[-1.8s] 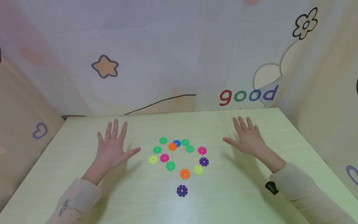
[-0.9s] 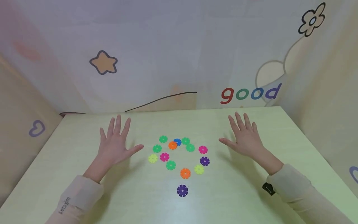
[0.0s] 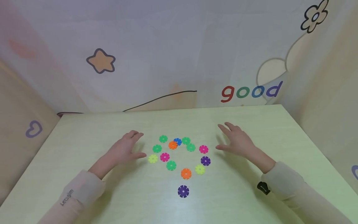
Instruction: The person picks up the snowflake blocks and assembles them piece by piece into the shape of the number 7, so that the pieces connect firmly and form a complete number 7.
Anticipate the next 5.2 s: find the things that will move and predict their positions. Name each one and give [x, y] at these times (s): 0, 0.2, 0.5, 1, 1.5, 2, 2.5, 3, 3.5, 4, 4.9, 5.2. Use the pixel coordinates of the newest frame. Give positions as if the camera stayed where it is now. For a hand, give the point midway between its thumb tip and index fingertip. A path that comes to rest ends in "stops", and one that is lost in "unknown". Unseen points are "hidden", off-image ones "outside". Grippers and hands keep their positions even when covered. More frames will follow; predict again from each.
yellow snowflake block: [153, 159] [153, 159] [153, 159] [153, 159] [151, 157] [150, 151] [154, 149] [160, 144] [170, 146] [174, 149] [177, 152] [177, 152]
pink snowflake block: [204, 149] [204, 149] [204, 149] [203, 150] [203, 151] [202, 151] [205, 150] [200, 144] [191, 146] [188, 149] [187, 151] [187, 152]
left hand: [149, 142] [152, 147] [157, 152] [158, 156] [158, 156] [157, 150] [159, 148] [165, 142] [173, 143] [177, 146] [181, 149] [181, 149]
right hand: [217, 135] [212, 141] [206, 146] [204, 147] [204, 148] [202, 149] [202, 148] [199, 144] [192, 144] [189, 147] [188, 151] [187, 151]

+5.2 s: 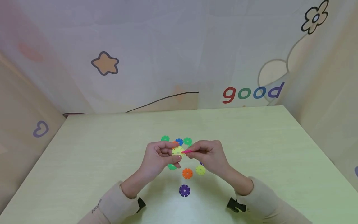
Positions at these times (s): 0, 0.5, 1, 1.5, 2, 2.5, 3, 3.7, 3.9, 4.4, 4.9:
purple snowflake block: [202, 164] [202, 164] [202, 164] [202, 164] [204, 161] [205, 160] [204, 158] [203, 153] [203, 152] [202, 150] [200, 150]
right hand: [188, 151] [190, 150] [200, 155] [203, 156] [204, 158] [205, 156] [202, 156] [202, 151] [201, 150] [201, 148] [198, 148]

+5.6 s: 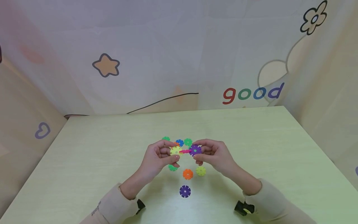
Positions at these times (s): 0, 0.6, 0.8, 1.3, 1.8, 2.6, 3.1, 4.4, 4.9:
yellow snowflake block: [201, 171] [201, 171] [201, 171] [201, 171] [201, 171] [201, 171] [201, 171] [205, 163] [206, 156]
right hand: [194, 148] [193, 147] [195, 147] [201, 148] [203, 155] [203, 164] [201, 167] [202, 159] [203, 153]

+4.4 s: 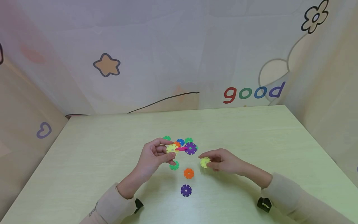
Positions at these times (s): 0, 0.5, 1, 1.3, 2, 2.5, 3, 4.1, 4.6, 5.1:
yellow snowflake block: [172, 149] [173, 149] [173, 150] [173, 150] [173, 152] [170, 157] [168, 157] [168, 161] [166, 160] [164, 160]
pink snowflake block: [181, 149] [181, 149] [182, 150] [183, 150] [183, 153] [178, 155] [177, 155] [176, 159] [173, 159] [172, 159]
purple snowflake block: [190, 148] [190, 149] [191, 149] [192, 150] [191, 153] [188, 156] [187, 156] [185, 158] [182, 158] [181, 159]
yellow snowflake block: [206, 162] [207, 155] [207, 149] [205, 150] [202, 153] [199, 156] [197, 156] [195, 157] [192, 159] [190, 158]
left hand: [177, 148] [177, 148] [177, 148] [178, 149] [181, 149] [187, 153] [187, 154] [188, 156] [185, 157] [184, 157]
right hand: [203, 159] [204, 153] [204, 147] [203, 148] [199, 150] [196, 154] [198, 156] [196, 157] [196, 150] [196, 139]

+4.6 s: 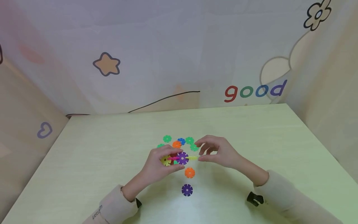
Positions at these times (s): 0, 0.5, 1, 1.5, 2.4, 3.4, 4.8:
green snowflake block: [190, 141] [190, 141] [190, 141] [189, 140] [191, 139] [198, 142] [205, 150]
right hand: [197, 149] [197, 138] [193, 135] [191, 137] [193, 137] [196, 140] [203, 148]

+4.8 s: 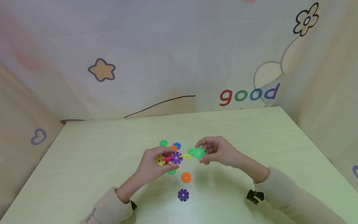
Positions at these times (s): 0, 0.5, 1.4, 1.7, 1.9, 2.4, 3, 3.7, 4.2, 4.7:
right hand: [198, 151] [196, 151] [194, 154] [193, 154] [193, 154] [193, 154] [194, 152] [200, 149] [198, 145] [196, 142]

